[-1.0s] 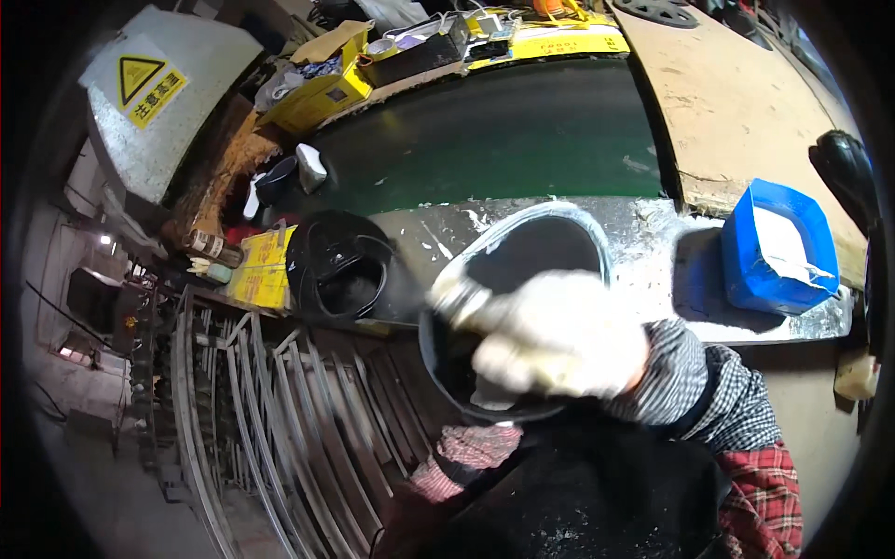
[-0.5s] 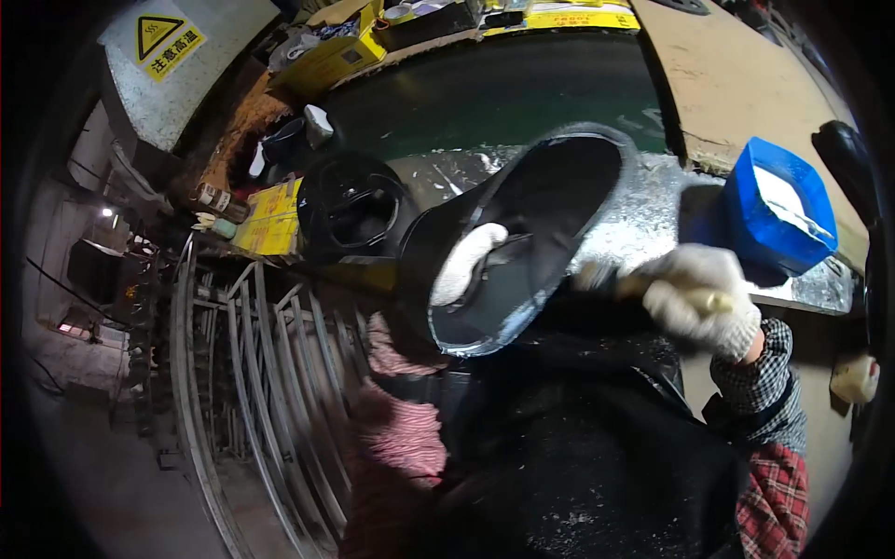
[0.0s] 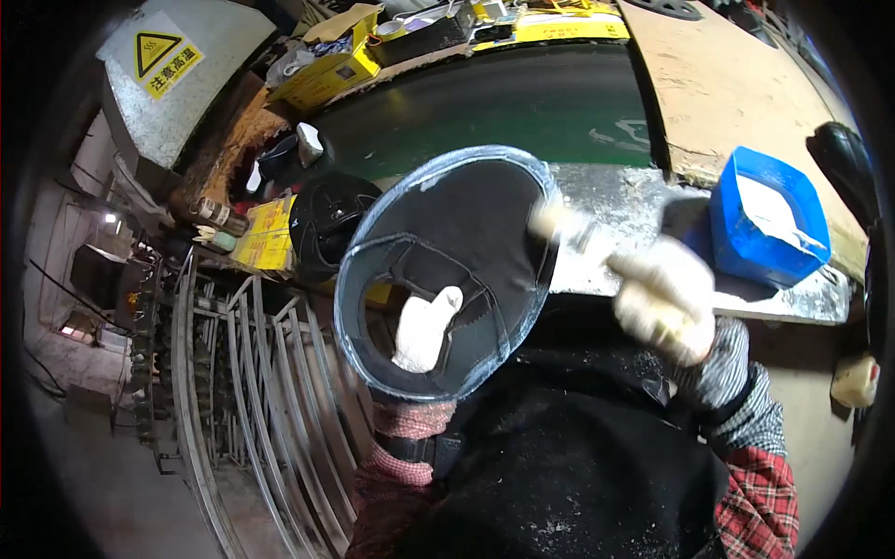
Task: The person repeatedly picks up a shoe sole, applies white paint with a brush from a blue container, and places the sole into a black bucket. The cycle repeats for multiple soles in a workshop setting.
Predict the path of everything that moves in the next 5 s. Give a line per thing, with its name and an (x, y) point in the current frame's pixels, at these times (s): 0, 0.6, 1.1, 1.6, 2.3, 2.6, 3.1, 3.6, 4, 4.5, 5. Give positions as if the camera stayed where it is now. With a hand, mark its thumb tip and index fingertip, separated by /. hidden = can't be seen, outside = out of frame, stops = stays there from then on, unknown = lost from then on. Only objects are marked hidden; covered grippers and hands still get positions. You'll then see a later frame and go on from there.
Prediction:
black leather shoe upper: (447, 268) (429, 178) (488, 169) (487, 171) (352, 121) stops
wooden-handled paintbrush: (601, 249) (610, 289) (636, 286) (635, 266) (541, 214) (543, 233) (423, 222) (443, 216) (442, 214) (441, 211) (439, 207)
pale green shoe last: hidden hidden hidden hidden hidden hidden hidden hidden hidden (417, 422) (346, 374)
left hand: (453, 301)/(455, 289) (419, 174)/(428, 166) (416, 201)/(415, 152) (486, 192)/(471, 183) (290, 434)/(276, 435) (309, 484)/(301, 485) (306, 466)/(302, 469) (385, 438)/(373, 430) (435, 443)/(437, 451) (412, 424)/(422, 417) (338, 450)/(385, 386)
right hand: (621, 303)/(605, 273) (618, 319)/(614, 293) (647, 315)/(655, 284) (648, 283)/(655, 268) (568, 225)/(569, 208) (566, 261)/(559, 253) (415, 255)/(407, 200) (454, 254)/(457, 236) (492, 241)/(488, 235) (450, 286)/(437, 271) (456, 265)/(446, 243)

